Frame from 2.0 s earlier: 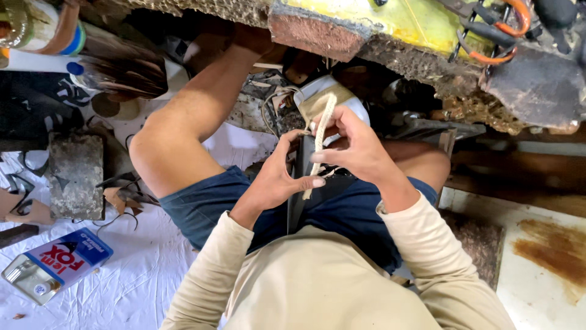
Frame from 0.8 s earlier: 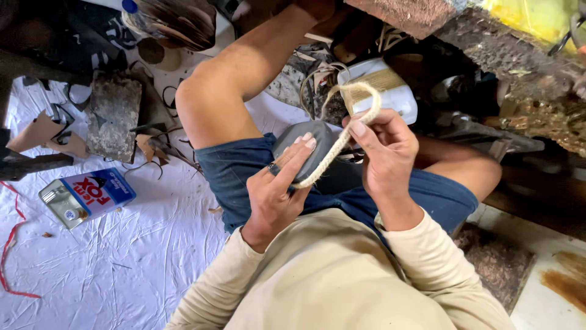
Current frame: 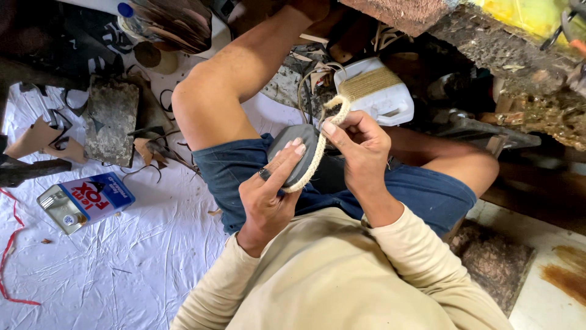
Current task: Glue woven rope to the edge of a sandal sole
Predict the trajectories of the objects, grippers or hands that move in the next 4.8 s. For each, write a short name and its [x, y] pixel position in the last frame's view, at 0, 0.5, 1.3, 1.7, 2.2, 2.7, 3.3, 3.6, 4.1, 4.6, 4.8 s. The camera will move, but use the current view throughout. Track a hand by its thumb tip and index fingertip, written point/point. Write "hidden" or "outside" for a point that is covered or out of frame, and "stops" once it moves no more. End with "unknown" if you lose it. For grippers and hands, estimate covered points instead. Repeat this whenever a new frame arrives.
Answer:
dark grey sandal sole: [295, 154] [292, 156] [302, 135] [314, 143] [312, 112] [274, 72] [296, 71] [300, 71] [311, 80] [317, 82] [318, 82]
cream woven rope: [323, 138] [320, 142] [297, 71] [307, 63] [322, 101] [316, 103] [326, 94] [325, 89] [325, 104] [330, 130] [329, 113]
left hand: [308, 171]/[306, 149] [306, 175]/[303, 152] [282, 98]/[263, 66] [291, 82]/[281, 57] [308, 133]/[300, 84] [278, 127]/[273, 105] [298, 132]/[291, 111] [301, 132]/[294, 112] [293, 144]/[286, 124] [305, 153]/[304, 108] [304, 153]/[304, 110]
right hand: [326, 125]/[334, 124] [322, 126]/[331, 129] [347, 65]/[324, 74] [344, 86]/[340, 72] [319, 115]/[319, 79] [311, 104]/[313, 86] [319, 89]/[318, 81] [316, 86]/[317, 79] [316, 105]/[319, 94] [328, 122]/[331, 100] [331, 98]/[343, 59]

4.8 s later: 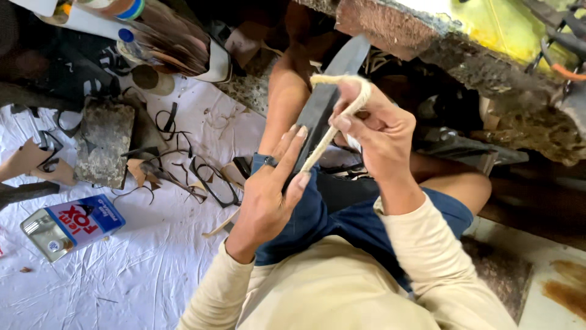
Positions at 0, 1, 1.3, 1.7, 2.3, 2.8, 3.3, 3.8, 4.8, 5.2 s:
dark grey sandal sole: [320, 103] [285, 118] [290, 122] [291, 120] [294, 120] [291, 119] [285, 124] [285, 130] [296, 165] [306, 164]
cream woven rope: [331, 133] [310, 139] [302, 152] [298, 148] [299, 144] [314, 131] [306, 116] [300, 124] [314, 155] [323, 147]
left hand: [308, 172]/[307, 129] [275, 185]/[273, 132] [278, 191]/[276, 139] [280, 194]/[278, 142] [283, 192]/[277, 142] [292, 159]/[288, 114] [287, 162]/[284, 116] [284, 164]/[283, 121] [319, 160]/[305, 100] [330, 159]/[317, 103]
right hand: [333, 118]/[344, 82] [337, 139]/[329, 96] [310, 140]/[315, 132] [306, 125]/[306, 123] [301, 126]/[303, 123] [336, 113]/[345, 87] [322, 86]/[326, 82] [315, 89]/[319, 89] [339, 139]/[338, 132] [341, 111]/[342, 107]

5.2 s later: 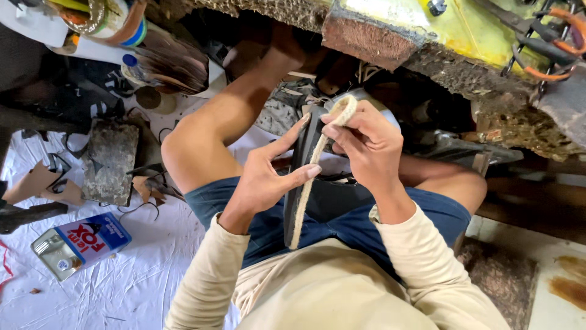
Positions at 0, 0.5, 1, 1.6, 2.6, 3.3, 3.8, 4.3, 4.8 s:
dark grey sandal sole: [300, 174] [307, 183] [312, 181] [331, 178] [306, 173] [291, 171] [281, 171] [288, 176] [289, 173]
cream woven rope: [315, 158] [326, 168] [329, 162] [343, 166] [325, 163] [311, 178] [294, 202] stops
left hand: [322, 169]/[308, 117] [325, 183]/[314, 132] [328, 182]/[319, 132] [345, 183]/[331, 129] [312, 196]/[313, 143] [301, 208]/[299, 160] [279, 219]/[277, 200] [277, 231]/[278, 215] [277, 231]/[279, 216]
right hand: [330, 124]/[331, 120] [348, 117]/[348, 115] [340, 110]/[343, 116] [357, 126]/[361, 128] [329, 137]/[334, 132] [314, 159]/[322, 153] [296, 204]/[298, 194] [299, 198]/[305, 193] [294, 196]/[301, 191]

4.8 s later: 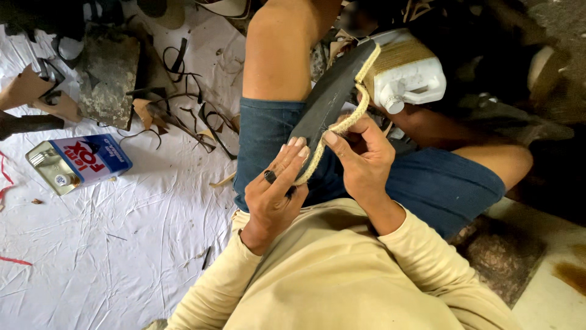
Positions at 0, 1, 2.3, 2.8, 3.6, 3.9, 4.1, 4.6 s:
dark grey sandal sole: [328, 103] [337, 103] [332, 93] [327, 102] [342, 108] [322, 121] [319, 139] [324, 110]
cream woven rope: [325, 142] [333, 141] [324, 125] [320, 130] [330, 140] [323, 133] [317, 122] [338, 75]
left hand: [301, 171]/[309, 153] [304, 162]/[314, 130] [300, 155]/[309, 120] [297, 157]/[308, 123] [334, 201]/[310, 126] [320, 154]/[316, 108] [300, 158]/[302, 113] [278, 120]/[268, 90]
right hand: [326, 134]/[336, 129] [339, 133]/[350, 124] [332, 103]/[338, 98] [328, 110]/[336, 103] [339, 148]/[344, 125] [332, 143]/[329, 119] [334, 146]/[330, 131] [392, 98]/[399, 78]

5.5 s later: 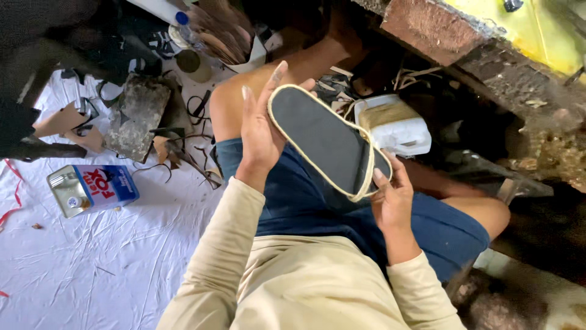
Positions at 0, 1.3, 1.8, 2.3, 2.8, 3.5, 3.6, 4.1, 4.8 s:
dark grey sandal sole: [327, 140] [323, 147] [301, 121] [264, 99] [255, 102] [258, 100] [258, 100] [266, 97] [266, 97]
cream woven rope: [348, 124] [347, 131] [307, 108] [273, 107] [277, 96] [281, 90] [281, 90] [289, 85] [289, 84]
left hand: [247, 89]/[284, 65] [286, 114]/[280, 86] [288, 135]/[292, 102] [256, 119]/[260, 90] [253, 100]/[267, 67] [276, 100]/[268, 86] [277, 99]/[268, 85] [273, 98]/[256, 89] [274, 96]/[256, 91]
right hand: [377, 170]/[385, 152] [370, 174]/[385, 154] [353, 120]/[368, 98] [283, 113]/[291, 101] [299, 91]/[299, 82] [306, 80]/[302, 72] [306, 80]/[302, 71] [396, 112]/[391, 112] outside

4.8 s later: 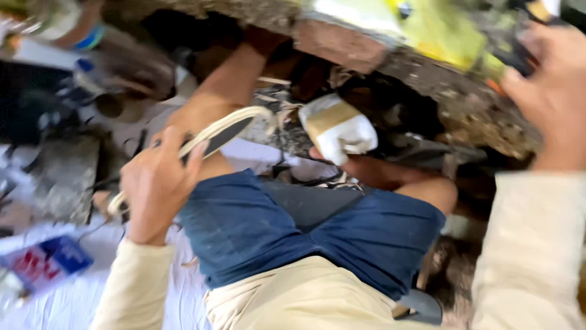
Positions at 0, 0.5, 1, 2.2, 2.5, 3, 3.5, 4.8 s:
dark grey sandal sole: [194, 148] [185, 157] [182, 158] [185, 159] [187, 158] [188, 157] [190, 155] [208, 171]
cream woven rope: [215, 128] [205, 139] [200, 142] [206, 142] [208, 142] [213, 138] [212, 137] [224, 154]
orange-handled scissors: [515, 57] [267, 202] [260, 195] [245, 183] [246, 182] [241, 177] [241, 173] [558, 75]
left hand: [202, 145]/[181, 144] [199, 150]/[181, 143] [198, 157]/[179, 152] [200, 158]/[191, 146] [200, 157]/[191, 145] [203, 159]/[196, 150] [204, 156]/[194, 146] [212, 178]/[191, 173]
right hand: [508, 74]/[521, 40] [264, 209]/[256, 211] [257, 203]/[250, 208] [237, 189]/[242, 199] [235, 190]/[247, 199] [227, 184]/[244, 195] [233, 183]/[240, 189] [438, 43]/[448, 42]

